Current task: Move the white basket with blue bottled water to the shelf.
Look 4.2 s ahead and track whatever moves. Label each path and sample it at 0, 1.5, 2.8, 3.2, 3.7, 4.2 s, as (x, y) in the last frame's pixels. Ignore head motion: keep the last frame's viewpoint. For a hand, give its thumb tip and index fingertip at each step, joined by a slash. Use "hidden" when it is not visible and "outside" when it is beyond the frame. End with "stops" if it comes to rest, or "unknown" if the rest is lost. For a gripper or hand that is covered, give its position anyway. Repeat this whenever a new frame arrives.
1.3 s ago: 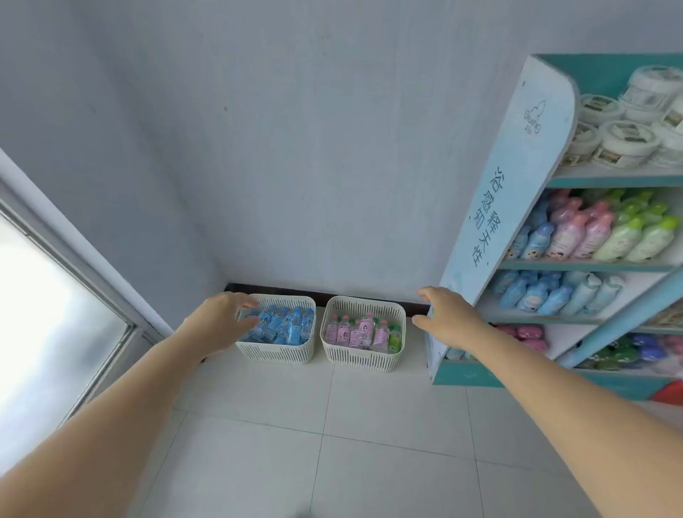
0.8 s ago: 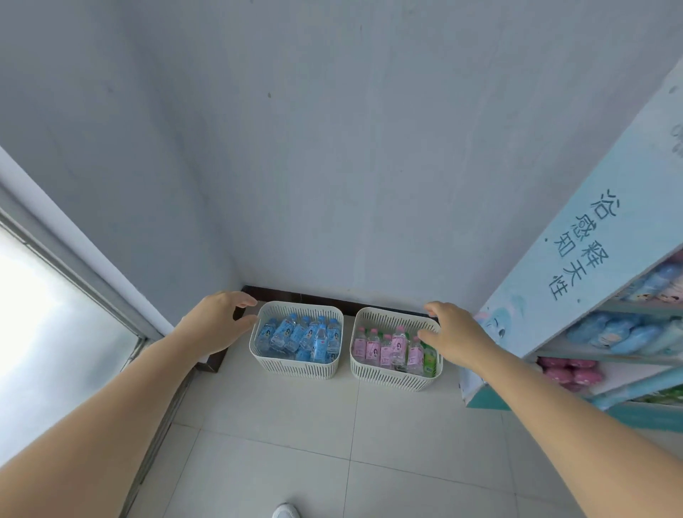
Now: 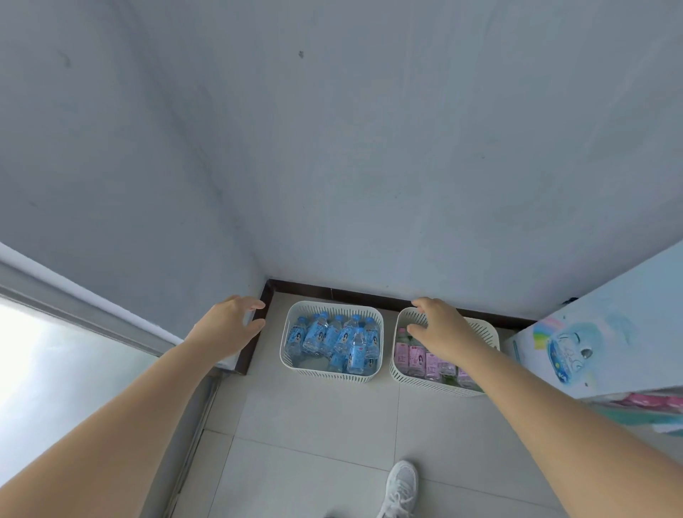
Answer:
white basket of blue bottles: (332, 341) (330, 339) (343, 351) (402, 360) (541, 495) outside
left hand: (263, 317)/(263, 302) (293, 331)/(290, 339) (268, 325)/(267, 330) (317, 301)/(311, 306) (439, 365)/(435, 378) outside
right hand: (409, 323)/(412, 297) (374, 338)/(374, 344) (421, 352)/(418, 354) (521, 408)/(525, 418) outside outside

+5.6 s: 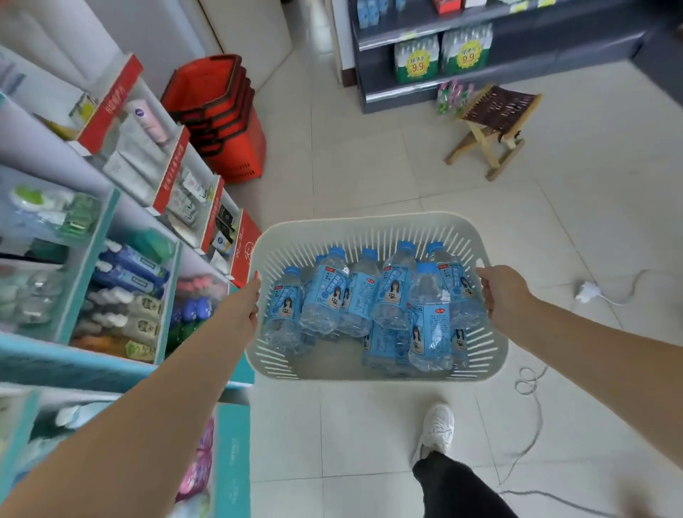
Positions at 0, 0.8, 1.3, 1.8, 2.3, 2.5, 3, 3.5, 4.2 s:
white basket of blue bottles: (375, 298) (387, 157) (382, 100) (386, 67) (382, 73) (380, 79) (378, 115) (371, 127) (373, 128)
left hand: (263, 275)/(266, 285) (305, 107)/(307, 112) (317, 53)/(317, 46) (333, 25)/(333, 17) (339, 28)/(335, 41) (342, 44)/(339, 46) (347, 97)/(347, 94) (344, 108)/(345, 108) (345, 84)/(337, 85)
right hand: (479, 278)/(485, 283) (449, 90)/(451, 81) (432, 31)/(433, 19) outside (419, 15)/(418, 9) (415, 28)/(413, 24) (406, 83)/(405, 80) (398, 97)/(398, 95) (386, 80)/(393, 77)

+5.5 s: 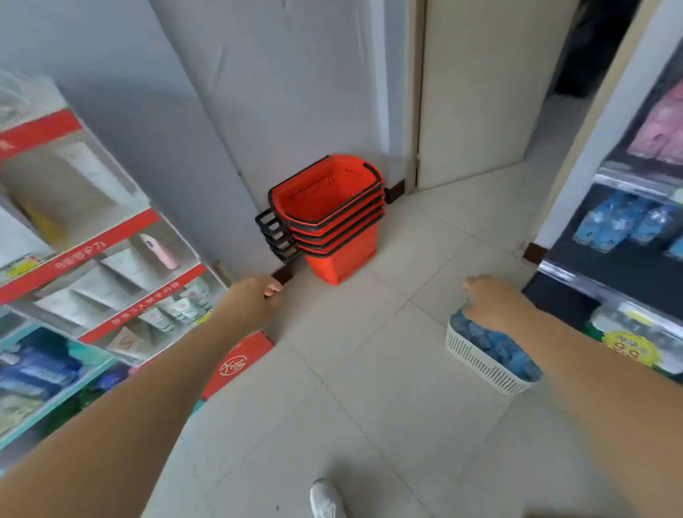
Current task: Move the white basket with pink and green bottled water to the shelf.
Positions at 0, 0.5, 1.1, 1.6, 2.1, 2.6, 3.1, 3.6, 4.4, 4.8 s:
left hand: (276, 294)/(280, 286) outside outside unknown
right hand: (470, 303)/(467, 289) (199, 373)/(195, 348) outside outside outside outside outside outside outside outside

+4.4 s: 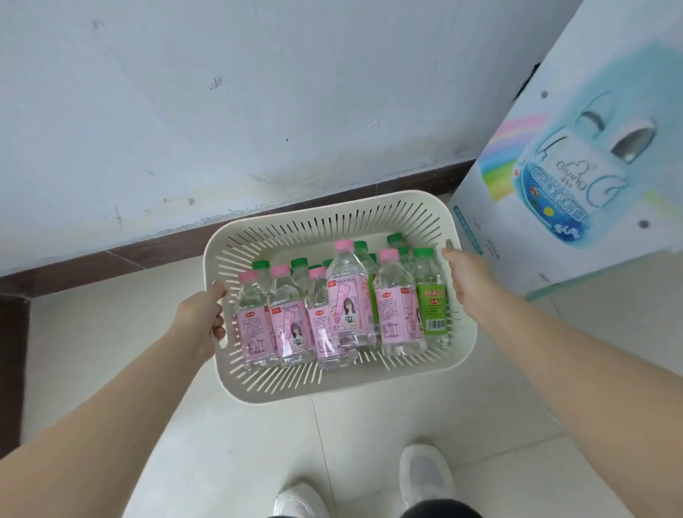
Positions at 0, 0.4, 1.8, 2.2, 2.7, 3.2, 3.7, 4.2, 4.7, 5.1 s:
white basket of pink and green bottles: (339, 298) (350, 324) hidden hidden hidden hidden hidden hidden hidden outside
left hand: (224, 283)/(227, 297) (105, 250)/(99, 278) unknown
right hand: (443, 250)/(436, 255) (599, 264)/(646, 278) unknown

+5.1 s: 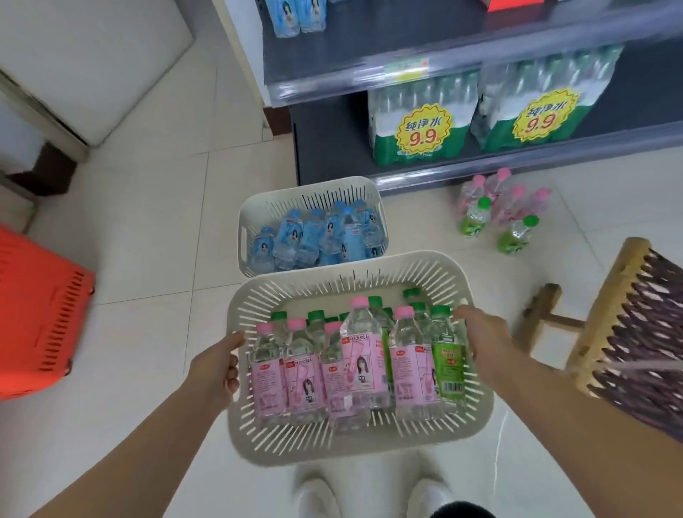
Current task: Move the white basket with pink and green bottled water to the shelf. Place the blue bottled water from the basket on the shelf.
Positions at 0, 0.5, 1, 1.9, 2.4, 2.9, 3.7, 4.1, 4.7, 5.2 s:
white basket of pink and green bottles: (360, 359) (347, 339) (342, 328) stops
left hand: (245, 335)/(245, 344) (263, 324)/(263, 335) (260, 312)/(260, 322) (179, 185)/(192, 185) unknown
right hand: (451, 313)/(461, 323) (403, 305)/(411, 307) (401, 300)/(407, 303) (449, 197)/(441, 177) unknown

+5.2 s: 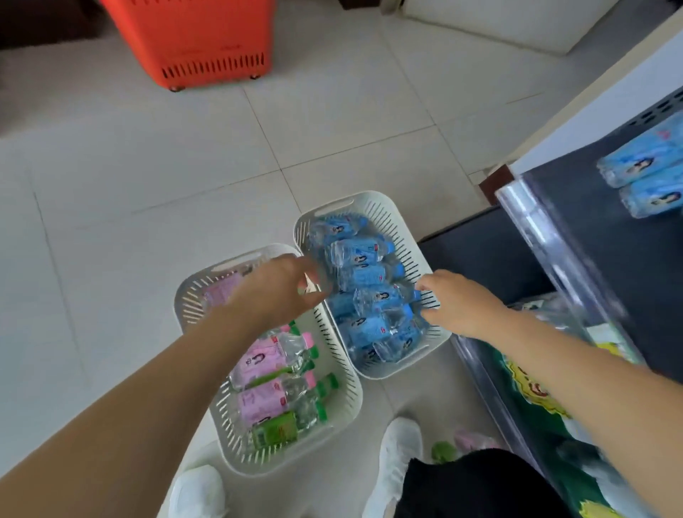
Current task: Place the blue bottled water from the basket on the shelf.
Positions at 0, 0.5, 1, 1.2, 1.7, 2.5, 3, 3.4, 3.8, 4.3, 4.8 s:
blue-label water bottle: (376, 326) (376, 326) (376, 320) (384, 324) (392, 384) (354, 289) (361, 300) (370, 332) (392, 373) (398, 325) (427, 314)
blue-label water bottle: (398, 343) (398, 343) (398, 343) (398, 343) (398, 343) (396, 336) (404, 328) (452, 326) (481, 342) (460, 323) (530, 296)
left hand: (328, 292)/(321, 283) (359, 319)/(357, 301) (376, 343)/(370, 298) (383, 349)/(369, 295) (402, 391)/(384, 359) (362, 291)/(351, 282) (364, 296)/(363, 289) (393, 331)/(385, 309) (421, 383)/(391, 330) (416, 326)/(408, 300) (465, 344)/(436, 299)
right hand: (420, 308)/(412, 284) (390, 347)/(385, 299) (376, 316)/(387, 300) (387, 322)/(398, 304) (467, 339)/(455, 315) (380, 322)/(411, 315) (403, 320)/(407, 320) (448, 332)/(439, 318) (458, 361)/(454, 308) (422, 334)/(448, 305) (508, 298)/(530, 272)

